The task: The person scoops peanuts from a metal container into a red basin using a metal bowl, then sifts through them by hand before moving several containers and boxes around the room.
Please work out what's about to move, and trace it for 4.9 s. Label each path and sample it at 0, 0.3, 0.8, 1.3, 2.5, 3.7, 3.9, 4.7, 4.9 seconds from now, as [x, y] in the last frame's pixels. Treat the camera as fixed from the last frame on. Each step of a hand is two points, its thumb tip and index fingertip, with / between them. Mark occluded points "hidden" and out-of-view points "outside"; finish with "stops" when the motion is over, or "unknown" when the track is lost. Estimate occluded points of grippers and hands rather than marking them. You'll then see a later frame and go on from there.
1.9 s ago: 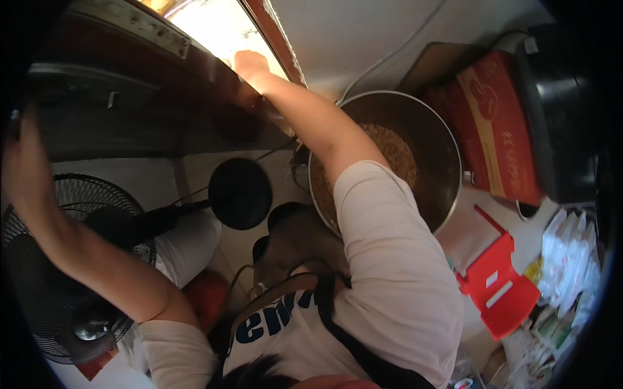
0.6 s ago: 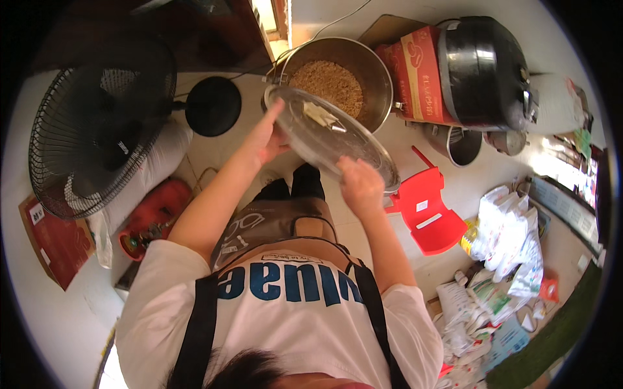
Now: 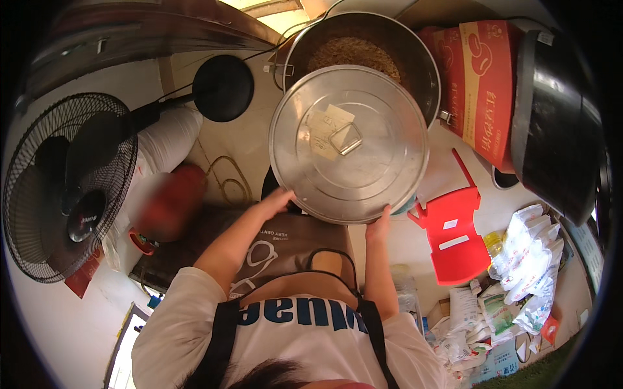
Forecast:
round metal lid with handle and paper label: [349, 144] [375, 135] [367, 99] [361, 91] [355, 87] stops
large metal container of peanuts: [362, 68] [362, 68] [362, 68] [362, 68] [360, 90] [353, 93] stops
left hand: [291, 190]/[294, 187] [297, 85]/[305, 75] [281, 73]/[283, 66] [282, 60]/[280, 60] [260, 63]/[273, 63] [274, 60]/[286, 66] [274, 57]/[285, 56] [274, 63]/[272, 51] [271, 62]/[270, 55]
right hand: [391, 207]/[382, 203] [417, 198]/[411, 196] [409, 163]/[404, 165] [405, 151]/[403, 156] [440, 117]/[430, 115] [420, 138]/[414, 132] [415, 144]/[409, 139] [421, 136]/[425, 144] [420, 135]/[424, 145]

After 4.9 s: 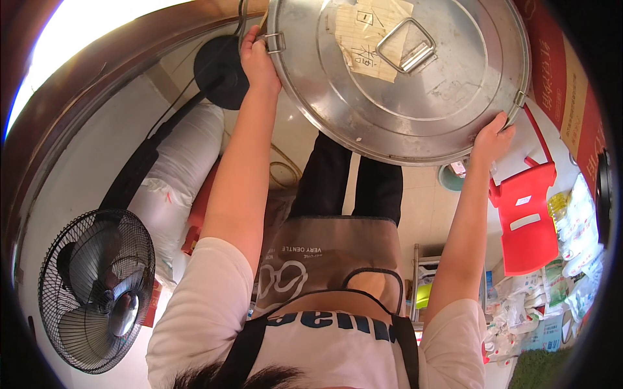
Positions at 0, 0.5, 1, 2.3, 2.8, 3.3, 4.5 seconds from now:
dark red-brown door: [88, 73] [88, 73] [88, 73] [79, 152] [80, 145] [85, 143] [97, 155]
left hand: [262, 39]/[256, 28] [249, 32]/[260, 31] [278, 24]/[286, 26] [223, 81]/[213, 54] [258, 45]/[250, 26] [270, 38]/[265, 31] [254, 43]/[256, 26]
right hand: [502, 112]/[504, 121] [502, 112]/[503, 121] [502, 113]/[504, 121] outside outside outside [407, 9]/outside

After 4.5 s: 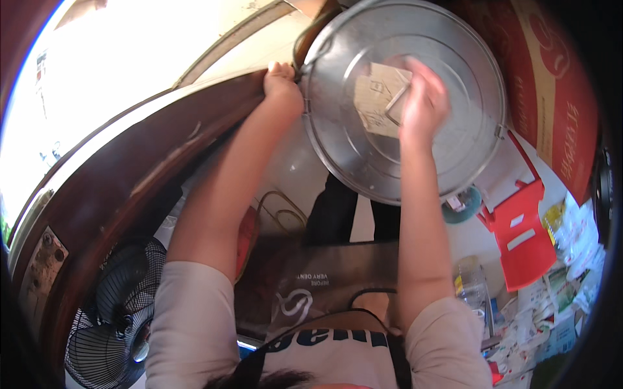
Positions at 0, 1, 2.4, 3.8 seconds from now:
round metal lid with handle and paper label: [404, 102] [387, 101] [402, 99] [402, 99]
large metal container of peanuts: [403, 107] [385, 106] [402, 104] [402, 104]
dark red-brown door: [131, 180] [99, 166] hidden [35, 295]
left hand: [285, 98]/[285, 83] [280, 99]/[272, 72] [82, 338]/[48, 336] unknown
right hand: [413, 78]/[415, 68] [437, 186]/[433, 183] unknown

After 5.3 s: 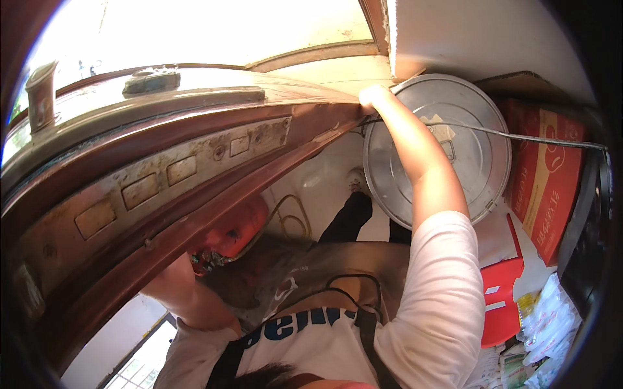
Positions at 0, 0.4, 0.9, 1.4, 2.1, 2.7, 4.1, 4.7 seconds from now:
dark red-brown door: [165, 175] [157, 186] [154, 196] [161, 174] [147, 132] [61, 123] hidden hidden
left hand: [155, 217]/[96, 235] [148, 232]/[94, 251] [141, 223]/[84, 248] [141, 225]/[83, 253] [174, 184]/[86, 210] unknown
right hand: [367, 106]/[367, 104] [390, 77]/[402, 65] [392, 85]/[405, 76] [385, 93]/[397, 83] [360, 156]/[359, 145] [437, 331]/[441, 327] unknown

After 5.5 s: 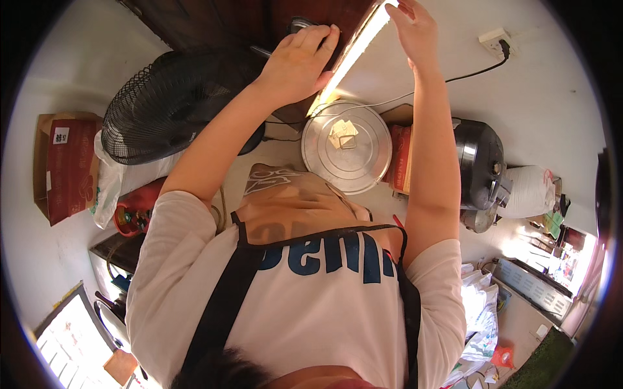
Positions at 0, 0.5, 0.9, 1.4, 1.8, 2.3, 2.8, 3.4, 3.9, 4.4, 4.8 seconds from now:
dark red-brown door: [253, 24] [237, 26] [235, 16] outside outside outside outside stops
left hand: [327, 71]/[335, 32] [339, 67]/[347, 27] [335, 68]/[342, 28] [336, 72]/[339, 30] [328, 89]/[343, 57] [332, 106]/[350, 86] [298, 162]/[314, 146] [360, 285]/[368, 283] [374, 275]/[375, 268] [402, 317]/[403, 313] [416, 299]/[417, 293]
right hand: [385, 6]/outside [388, 16]/[402, 3] [382, 15]/outside [404, 98]/[416, 84] [375, 201]/[384, 196] [346, 235]/[352, 232] [318, 262]/[317, 264] [287, 332]/[285, 328] [311, 337]/[309, 335] [361, 366]/[360, 372] [365, 381]/outside

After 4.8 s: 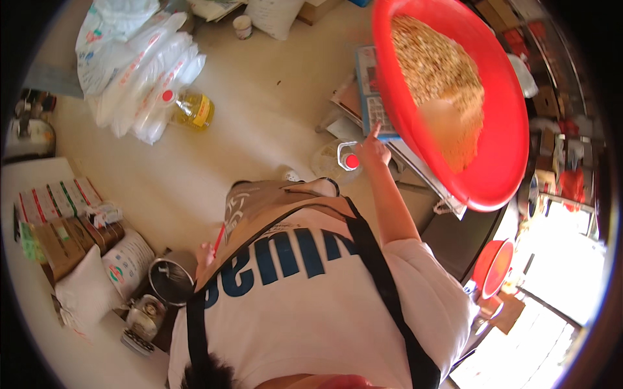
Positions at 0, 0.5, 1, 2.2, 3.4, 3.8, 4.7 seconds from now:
black and beige cap: hidden hidden hidden hidden [19, 237] hidden [26, 264]
left hand: [216, 245]/[213, 244] [174, 174]/[174, 172] [122, 195]/[129, 193] [23, 245]/[17, 240] [18, 224]/[17, 224] unknown
right hand: [363, 147]/[383, 124] [326, 142]/[338, 132] [177, 111]/[178, 100] [45, 165]/[45, 163] [23, 213]/[21, 216] [18, 251]/[19, 254] [23, 232]/[23, 231]

